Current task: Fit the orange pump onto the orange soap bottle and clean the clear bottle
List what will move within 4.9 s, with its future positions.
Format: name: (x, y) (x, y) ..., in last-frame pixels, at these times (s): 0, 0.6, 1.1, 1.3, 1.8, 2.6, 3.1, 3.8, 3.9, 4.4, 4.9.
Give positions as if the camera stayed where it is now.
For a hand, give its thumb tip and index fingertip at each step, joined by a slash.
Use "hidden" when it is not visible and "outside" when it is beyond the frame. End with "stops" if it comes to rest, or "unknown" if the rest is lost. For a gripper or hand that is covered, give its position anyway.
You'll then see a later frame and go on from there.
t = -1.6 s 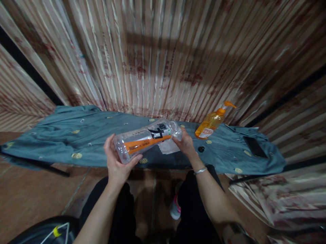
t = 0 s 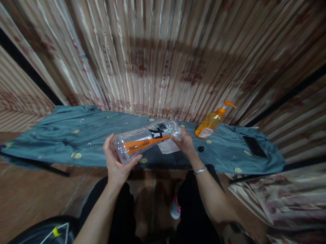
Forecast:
clear plastic bottle with orange label: (146, 138) (146, 138) (146, 139) (146, 139) (146, 139) (145, 142) (145, 145) (148, 149) (148, 149) (147, 156) (145, 158)
left hand: (143, 155)/(115, 135) (143, 154)/(115, 135) (143, 154)/(115, 135) (144, 154)/(115, 135) (144, 154)/(114, 135) (144, 161)/(116, 138) (143, 165)/(115, 145) (146, 169)/(118, 151) (146, 170)/(117, 152) (148, 174)/(117, 158) (145, 177)/(109, 160)

